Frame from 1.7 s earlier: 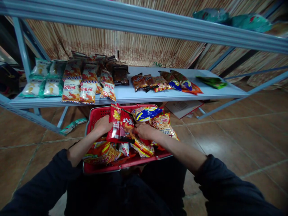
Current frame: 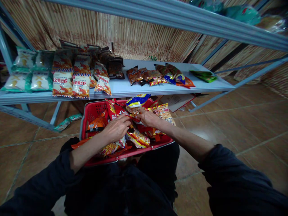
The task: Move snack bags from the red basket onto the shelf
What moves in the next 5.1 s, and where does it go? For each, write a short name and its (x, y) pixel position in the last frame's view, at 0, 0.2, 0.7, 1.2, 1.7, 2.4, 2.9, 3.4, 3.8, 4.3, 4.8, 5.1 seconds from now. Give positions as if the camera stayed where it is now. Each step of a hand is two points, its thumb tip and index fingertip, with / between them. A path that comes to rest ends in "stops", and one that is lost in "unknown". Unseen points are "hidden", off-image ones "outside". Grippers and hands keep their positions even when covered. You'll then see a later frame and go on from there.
red snack bag: (115, 113) (111, 106) stops
blue and yellow snack bag: (138, 102) (138, 102) (142, 105) (140, 102) (134, 102) (126, 95) (121, 90) (139, 98) (141, 111) (138, 112) stops
cream snack bag with red and yellow stripes: (163, 115) (163, 115) (158, 119) (154, 122) (149, 122) (159, 119) (150, 112) (145, 113) (151, 117) (151, 114) stops
left hand: (128, 126)/(132, 126) (130, 117)/(133, 112) (134, 115)/(135, 104) (133, 116)/(138, 105) (125, 105)/(127, 108) (112, 96)/(112, 98) (107, 92)/(106, 94) (127, 105)/(128, 107) (133, 119)/(136, 121) (91, 132)/(94, 126) (104, 129)/(103, 120) (95, 121)/(96, 120)
right hand: (142, 118)/(139, 119) (141, 121)/(137, 120) (158, 117)/(158, 109) (153, 115)/(157, 107) (149, 115)/(151, 107) (161, 111)/(160, 107) (154, 106)/(155, 102) (150, 107)/(150, 103) (150, 111)/(143, 103) (150, 108)/(147, 106) (128, 125)/(119, 123) (106, 134)/(104, 134)

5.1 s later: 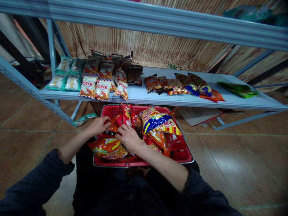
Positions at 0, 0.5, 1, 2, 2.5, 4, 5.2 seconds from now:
orange and black snack bag: (112, 126) (116, 122) (116, 125) (113, 121) (115, 120) (116, 123) (111, 116)
left hand: (110, 123)/(112, 122) (113, 126)/(115, 120) (110, 121)/(110, 121) (108, 122)/(110, 122) (115, 124)/(119, 122) (116, 138)/(118, 139) (101, 114)/(102, 107)
right hand: (119, 137)/(117, 137) (125, 129)/(123, 129) (128, 135)/(127, 135) (120, 118)/(120, 118) (121, 120)/(118, 118) unknown

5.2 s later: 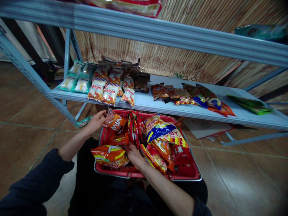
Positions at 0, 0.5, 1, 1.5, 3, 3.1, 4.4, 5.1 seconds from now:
orange and black snack bag: (120, 139) (120, 139) (121, 137) (123, 134) (137, 131) (137, 131) (144, 132) (122, 141)
orange and black snack bag: hidden hidden hidden hidden hidden hidden (107, 130) (114, 128)
orange and black snack bag: (115, 121) (114, 124) (117, 125) (113, 127) (122, 118) stops
orange and yellow snack bag: (110, 156) (110, 156) (110, 156) (110, 156) (110, 156) (110, 156) (110, 156) (118, 156)
left hand: (106, 118)/(108, 111) (105, 119)/(107, 116) (111, 123)/(110, 120) (111, 125)/(111, 119) unknown

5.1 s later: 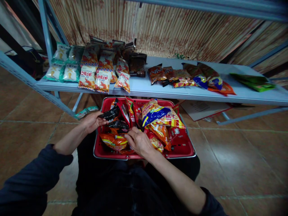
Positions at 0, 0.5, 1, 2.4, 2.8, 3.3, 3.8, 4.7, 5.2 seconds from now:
orange and black snack bag: (118, 127) (118, 127) (118, 127) (134, 117) (145, 114) (140, 115) (137, 118) (129, 106) (137, 100)
orange and black snack bag: (110, 115) (112, 117) (114, 117) (107, 110) (118, 127) (124, 133) stops
orange and yellow snack bag: (114, 142) (114, 142) (114, 142) (123, 145) stops
left hand: (104, 114)/(105, 115) (105, 115)/(106, 118) (109, 113)/(110, 117) (101, 105)/(100, 110) (117, 130)/(112, 134) (131, 106)/(134, 107) (134, 99)/(135, 103) (118, 89)/(119, 94) (139, 101)/(131, 93)
right hand: (126, 135)/(126, 136) (125, 140)/(124, 141) (126, 140)/(124, 141) (151, 115)/(150, 116) (162, 111)/(162, 113) (156, 102)/(155, 102) (145, 101)/(145, 103) (140, 117)/(137, 116) (146, 121)/(145, 107)

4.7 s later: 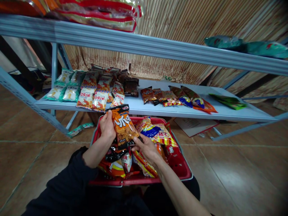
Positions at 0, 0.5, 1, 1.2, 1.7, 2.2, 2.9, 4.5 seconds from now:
orange and black snack bag: (123, 127) (129, 122) (134, 127) (137, 127) (135, 130) (135, 125) (133, 122) (143, 133)
left hand: (113, 110)/(114, 114) (131, 123)/(125, 115) (131, 129)/(132, 120) (136, 129)/(135, 118) (127, 111)/(126, 116) (128, 103)/(126, 106) (124, 104)/(123, 105) (135, 106)/(134, 112)
right hand: (133, 138)/(130, 136) (138, 141)/(137, 128) (147, 121)/(145, 114) (146, 117)/(142, 115) (142, 118)/(139, 116) (139, 134)/(139, 126) (137, 141)/(141, 144) unknown

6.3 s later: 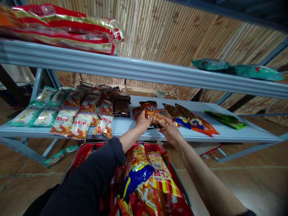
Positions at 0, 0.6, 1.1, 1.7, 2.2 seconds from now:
left hand: (153, 118)/(148, 108) (148, 122)/(148, 115) (140, 125)/(142, 118) (137, 123)/(141, 117) (136, 122)/(140, 117)
right hand: (157, 121)/(159, 117) (159, 121)/(161, 118) (160, 121)/(161, 119) (147, 121)/(151, 113) (146, 122)/(149, 112)

